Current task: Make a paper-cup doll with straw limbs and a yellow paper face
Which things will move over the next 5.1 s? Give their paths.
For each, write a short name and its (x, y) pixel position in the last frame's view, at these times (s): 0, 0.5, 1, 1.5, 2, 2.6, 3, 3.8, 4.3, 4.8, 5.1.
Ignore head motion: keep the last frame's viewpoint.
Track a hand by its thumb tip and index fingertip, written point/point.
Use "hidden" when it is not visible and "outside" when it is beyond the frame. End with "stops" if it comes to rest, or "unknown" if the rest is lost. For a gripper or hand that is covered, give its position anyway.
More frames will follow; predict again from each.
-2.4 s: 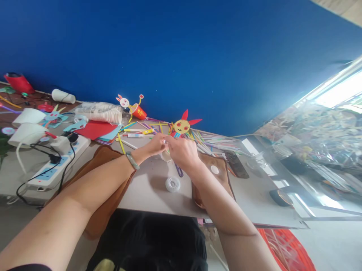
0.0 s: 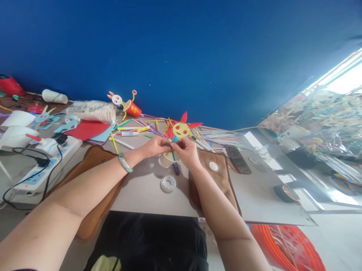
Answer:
paper-cup doll with yellow face, red ears and blue straws: (173, 143) (175, 145) (176, 148) (173, 152) (171, 156) (175, 150) (172, 149) (172, 146) stops
left hand: (176, 152)/(171, 152) (177, 151)/(174, 153) (174, 145)/(173, 151) (174, 150)/(173, 151) (173, 155)/(174, 153) (173, 156)/(173, 152) (172, 153)/(171, 153) (172, 150)/(166, 150) (174, 147)/(167, 148) (173, 147)/(166, 148) (170, 146)/(161, 148)
right hand: (171, 143)/(175, 146) (172, 144)/(176, 146) (173, 147)/(174, 146) (172, 155)/(170, 146) (173, 160)/(169, 154) (172, 152)/(174, 148) (170, 151)/(172, 149) (171, 147)/(183, 142) (173, 146)/(173, 144) (174, 147)/(174, 147) (174, 148)/(173, 147)

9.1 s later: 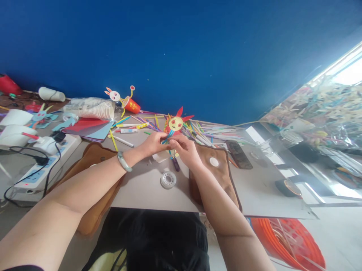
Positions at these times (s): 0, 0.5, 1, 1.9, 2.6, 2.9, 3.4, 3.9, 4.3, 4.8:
left hand: (176, 147)/(165, 145) (170, 137)/(167, 142) (167, 138)/(170, 143) (173, 140)/(169, 136) (170, 143)/(171, 141) (169, 141)/(171, 141) (175, 155)/(175, 143) (175, 150)/(174, 139) (174, 151)/(169, 142) (168, 148)/(169, 145)

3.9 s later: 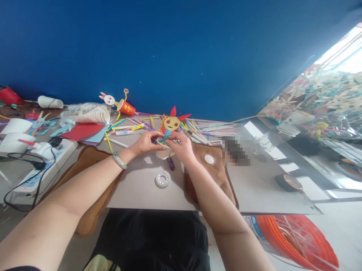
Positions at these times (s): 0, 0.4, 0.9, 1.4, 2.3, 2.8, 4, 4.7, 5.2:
left hand: (167, 149)/(167, 139) (167, 150)/(163, 141) (161, 147)/(162, 144) (163, 144)/(157, 145) (162, 144)/(161, 144) (162, 146)/(161, 145) (154, 143)/(153, 142) (150, 142)/(152, 143) (155, 149)/(159, 134)
right hand: (166, 141)/(168, 140) (166, 141)/(167, 145) (163, 145)/(165, 147) (162, 142)/(166, 146) (160, 154)/(162, 139) (165, 153)/(169, 153) (169, 146)/(169, 146) stops

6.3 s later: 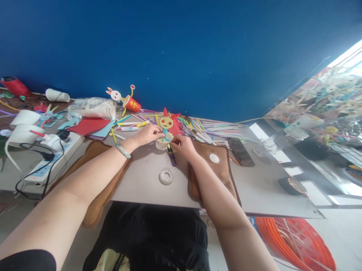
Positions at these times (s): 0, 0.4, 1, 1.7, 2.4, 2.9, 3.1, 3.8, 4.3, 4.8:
right hand: (171, 144)/(172, 145) (172, 141)/(173, 143) (174, 137)/(174, 140) (171, 140)/(171, 142) (169, 143)/(169, 144) (170, 141)/(168, 142) (170, 141)/(168, 142) (170, 141)/(168, 141) (171, 140)/(170, 140) (172, 138)/(172, 139)

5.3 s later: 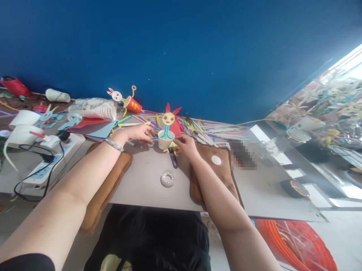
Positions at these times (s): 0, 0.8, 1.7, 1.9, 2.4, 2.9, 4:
left hand: (153, 143)/(155, 138) (158, 136)/(157, 132) (163, 132)/(160, 130) (161, 131)/(160, 128) (162, 128)/(160, 127) (163, 131)/(161, 130) (168, 134)/(166, 134)
right hand: (174, 140)/(174, 141) (176, 141)/(176, 142) (176, 139)/(177, 139) (176, 137)/(178, 136) (180, 131)/(179, 134) (177, 134)/(176, 137) (175, 134)/(181, 138)

